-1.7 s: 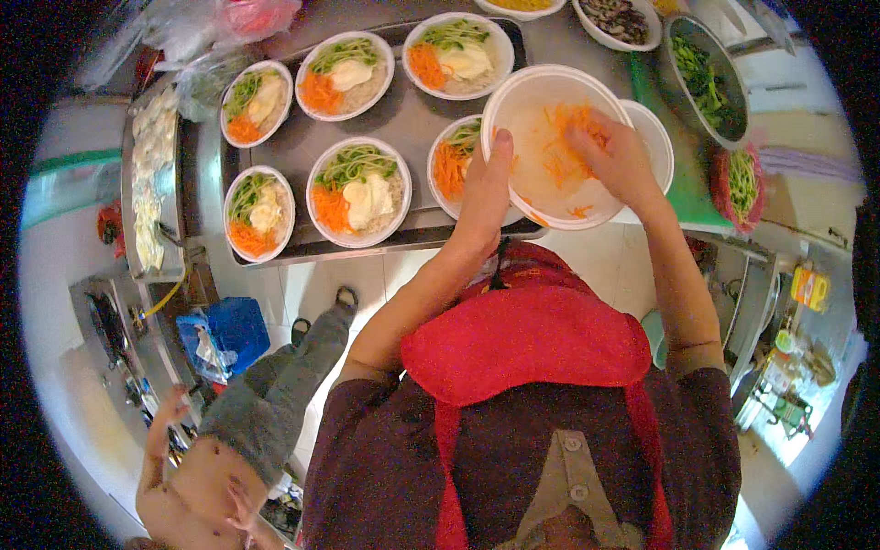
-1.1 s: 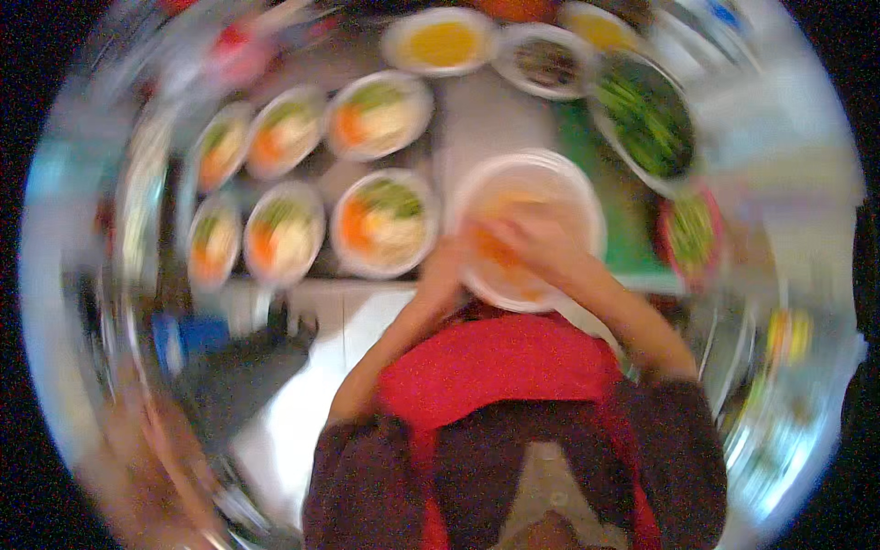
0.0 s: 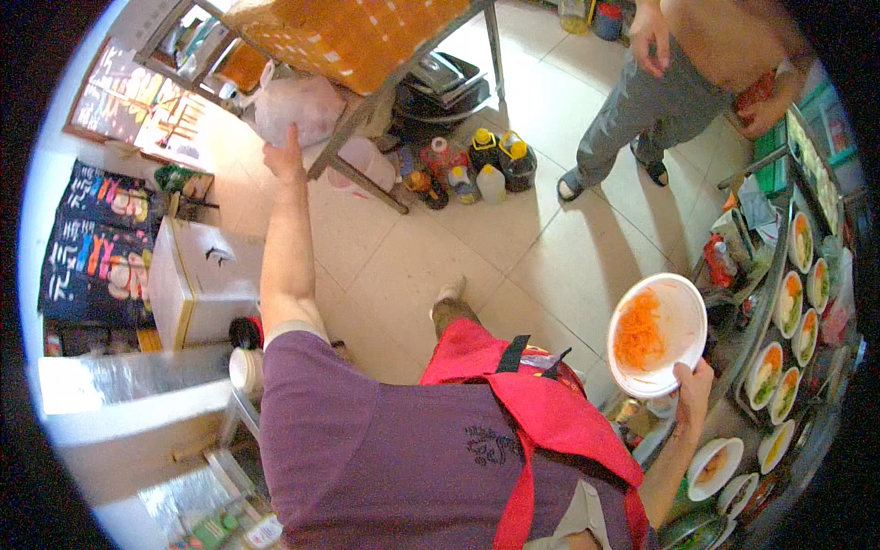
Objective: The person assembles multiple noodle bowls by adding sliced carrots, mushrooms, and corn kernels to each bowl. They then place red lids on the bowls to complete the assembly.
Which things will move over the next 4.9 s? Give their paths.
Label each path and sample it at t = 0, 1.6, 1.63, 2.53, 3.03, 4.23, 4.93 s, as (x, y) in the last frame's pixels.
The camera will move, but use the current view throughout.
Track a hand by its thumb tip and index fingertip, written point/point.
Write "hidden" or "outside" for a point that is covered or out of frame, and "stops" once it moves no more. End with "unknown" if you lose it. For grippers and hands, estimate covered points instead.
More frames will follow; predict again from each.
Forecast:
white plastic carrot bowl: (657, 334) (687, 415) (690, 423) (743, 426) (769, 410) (759, 453) (763, 442)
translucent filled plastic bag: (298, 110) (472, 65) (491, 59) hidden hidden hidden hidden
handful of shredded carrots: (639, 331) (679, 409) (683, 418) (741, 413) (765, 379) (779, 475) (773, 463)
left hand: (294, 126)/(274, 140) (534, 66)/(527, 39) (559, 71)/(553, 43) (772, 399)/(759, 396) (794, 383)/(784, 386) (781, 431)/(769, 433) (786, 420)/(775, 419)
right hand: (680, 368)/(677, 355) (671, 458)/(672, 449) (674, 464)/(675, 456) (755, 414)/(759, 409) (769, 380)/(758, 380) (787, 475)/(787, 467) (781, 467)/(778, 466)

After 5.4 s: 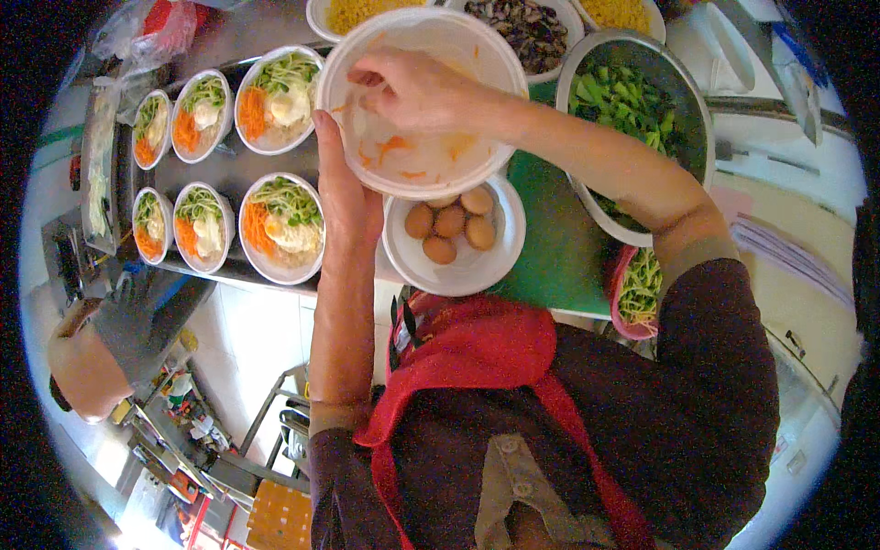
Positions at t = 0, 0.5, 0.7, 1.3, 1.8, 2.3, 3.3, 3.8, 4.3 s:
white plastic carrot bowl: (421, 102) (403, 124) (392, 139) (392, 139) (394, 121) (412, 121) (375, 130) (446, 156) (612, 386)
left hand: (317, 119)/(361, 96) (300, 143)/(336, 118) (292, 158)/(319, 129) (297, 152)/(323, 128) (306, 131)/(332, 115) (326, 123)/(348, 110) (296, 148)/(321, 127) (333, 160)/(369, 132) (550, 357)/(552, 323)
right hand: (363, 98)/(355, 93) (395, 181)/(370, 184) (413, 144)/(397, 136) (392, 224)/(382, 207) (400, 163)/(395, 153) (403, 156)/(401, 151) outside (627, 106)/(611, 86) (588, 419)/(588, 407)

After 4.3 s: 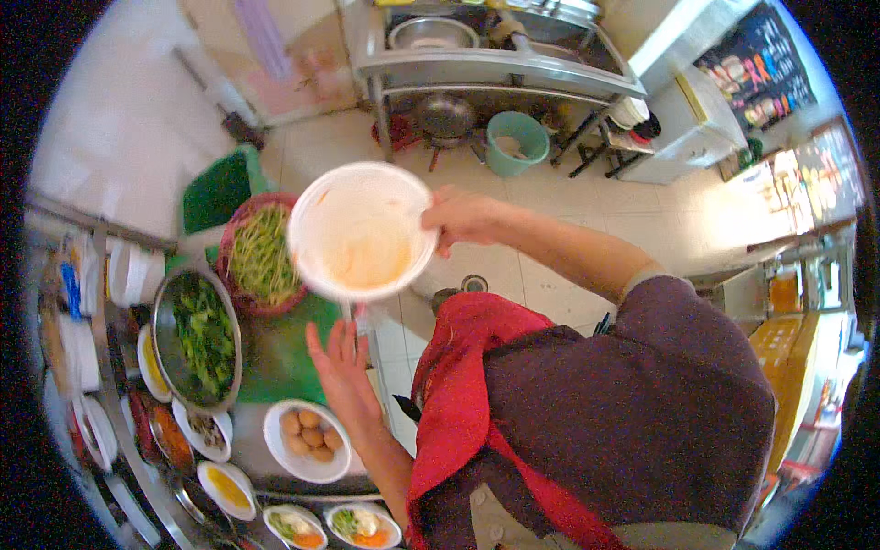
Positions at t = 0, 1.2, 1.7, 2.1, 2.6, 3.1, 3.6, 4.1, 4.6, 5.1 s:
white bowl of sliced mushrooms: (204, 428) (204, 428) (204, 428) (204, 428) (204, 428) (185, 388) (192, 420) (211, 480) (292, 542) outside
pinch of mushroom slices: hidden hidden hidden hidden hidden hidden hidden hidden (310, 501) (328, 546)
left hand: (312, 354)/(315, 334) (442, 262)/(429, 278) (444, 332)/(439, 326) (346, 447)/(338, 438) (225, 437)/(231, 429) (202, 384)/(204, 379) (230, 421)/(229, 423) (272, 469)/(266, 467) (331, 508)/(319, 503) (383, 538)/(364, 530)
right hand: (424, 230)/(415, 232) (552, 16)/(555, 23) (446, 117)/(423, 143) (435, 297)/(438, 296) (399, 292)/(390, 282) (327, 298)/(328, 292) (243, 306)/(255, 306) (248, 449)/(226, 446) (317, 494)/(307, 504) (331, 543)/(329, 542)

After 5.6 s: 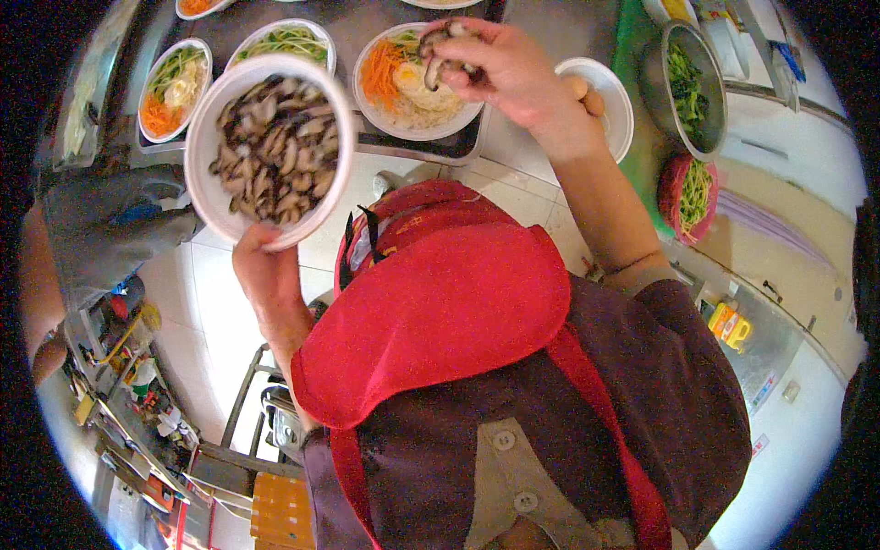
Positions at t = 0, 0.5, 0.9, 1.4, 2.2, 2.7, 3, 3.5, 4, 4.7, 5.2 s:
white bowl of sliced mushrooms: (270, 151) (256, 202) (263, 201) (267, 203) (283, 180) (318, 165) (328, 135) (289, 142) (289, 149) (298, 125) (257, 140)
pinch of mushroom slices: (447, 52) (395, 102) (394, 109) (402, 113) stops
pinch of mushroom slices: hidden hidden hidden hidden hidden (315, 140) (330, 103) outside outside stops
left hand: (273, 231)/(263, 199) (265, 267)/(254, 235) (270, 267)/(258, 236) (272, 272)/(259, 239) (291, 239)/(272, 196) (321, 226)/(306, 177) (319, 208)/(301, 162) (290, 227)/(273, 192) (292, 233)/(273, 200) (297, 215)/(273, 183) (275, 211)/(259, 169)
right hand: (437, 50)/(422, 43) (402, 113)/(398, 92) (407, 109)/(400, 93) (406, 82)/(394, 73) (296, 198)/(270, 155) (308, 159)/(296, 137) (314, 116)/(310, 99) outside outside (340, 35)/(338, 26) (315, 137)/(292, 109)

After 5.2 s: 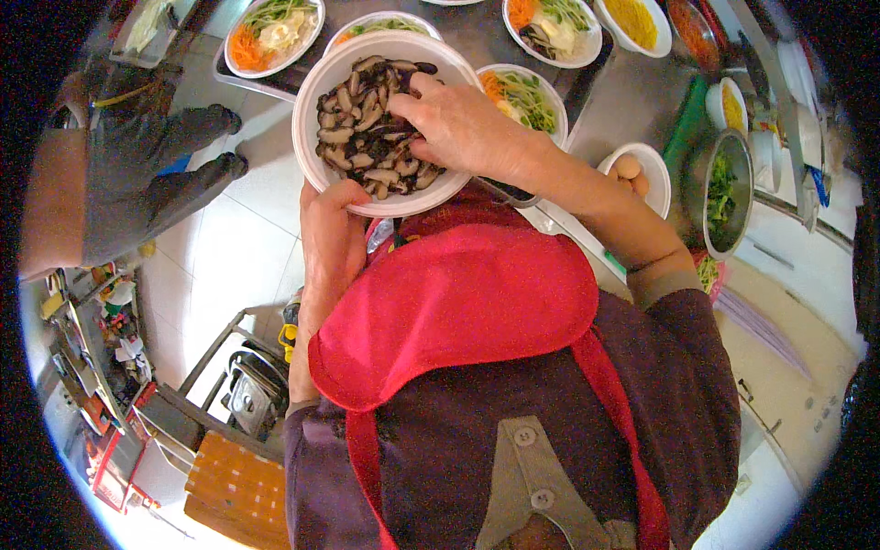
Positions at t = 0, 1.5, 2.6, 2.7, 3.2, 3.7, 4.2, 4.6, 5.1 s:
white bowl of sliced mushrooms: (388, 124) (287, 198) (282, 191) (281, 188) (294, 160) (347, 114) (390, 99) (350, 115) (317, 131)
pinch of mushroom slices: (408, 126) (362, 88) (366, 91) (364, 91) hidden hidden hidden hidden hidden
pinch of mushroom slices: hidden hidden hidden hidden hidden (365, 138) (408, 79) outside outside
left hand: (362, 193)/(353, 146) (289, 261)/(286, 243) (278, 251)/(279, 235) (277, 251)/(277, 235) (280, 227)/(273, 192) (320, 177)/(313, 131) (348, 164)/(352, 121) (320, 182)/(311, 143) (293, 195)/(287, 163)
right hand: (417, 139)/(405, 105) (371, 94)/(360, 76) (388, 92)/(383, 86) (385, 95)/(381, 89) (344, 92)/(342, 82) (381, 159)/(368, 132) (385, 87)/(381, 75) outside outside

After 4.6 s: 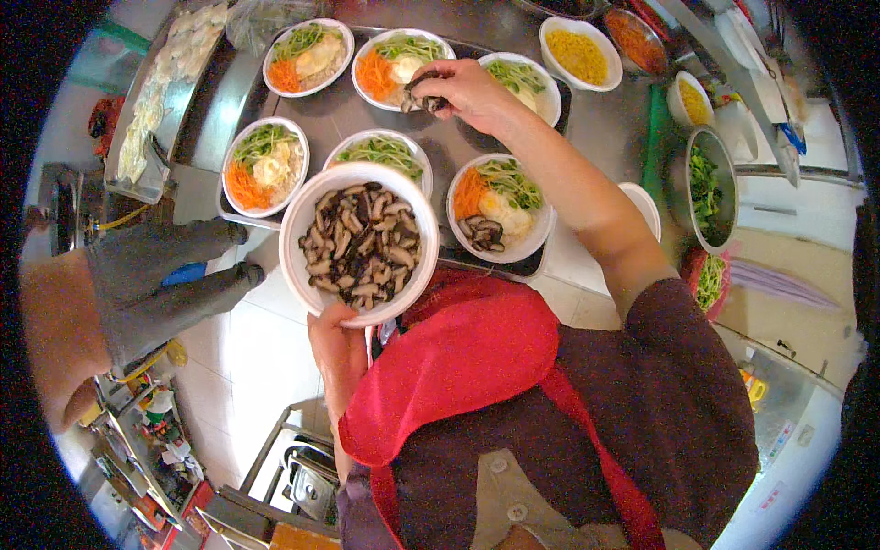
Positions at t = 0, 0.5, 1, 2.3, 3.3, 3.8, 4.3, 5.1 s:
white bowl of sliced mushrooms: (359, 243) (332, 259) (325, 261) (324, 275) (333, 263) (336, 261) (313, 278) (283, 296)
pinch of mushroom slices: (424, 94) (398, 92) stops
pinch of mushroom slices: hidden hidden hidden hidden (358, 264) (353, 228) (286, 190) (275, 191)
left hand: (350, 311)/(331, 273) (329, 324)/(313, 291) (324, 324)/(309, 299) (325, 343)/(310, 312) (337, 327)/(316, 287) (339, 326)/(322, 281) (317, 336)/(304, 306) (290, 348)/(279, 320)
right hand: (412, 95)/(410, 88) (403, 90)/(398, 84) (406, 80)/(398, 75) (402, 77)/(395, 75) (359, 277)/(348, 257) (344, 250)/(343, 234) (280, 201)/(281, 194) (280, 196)/(269, 188)

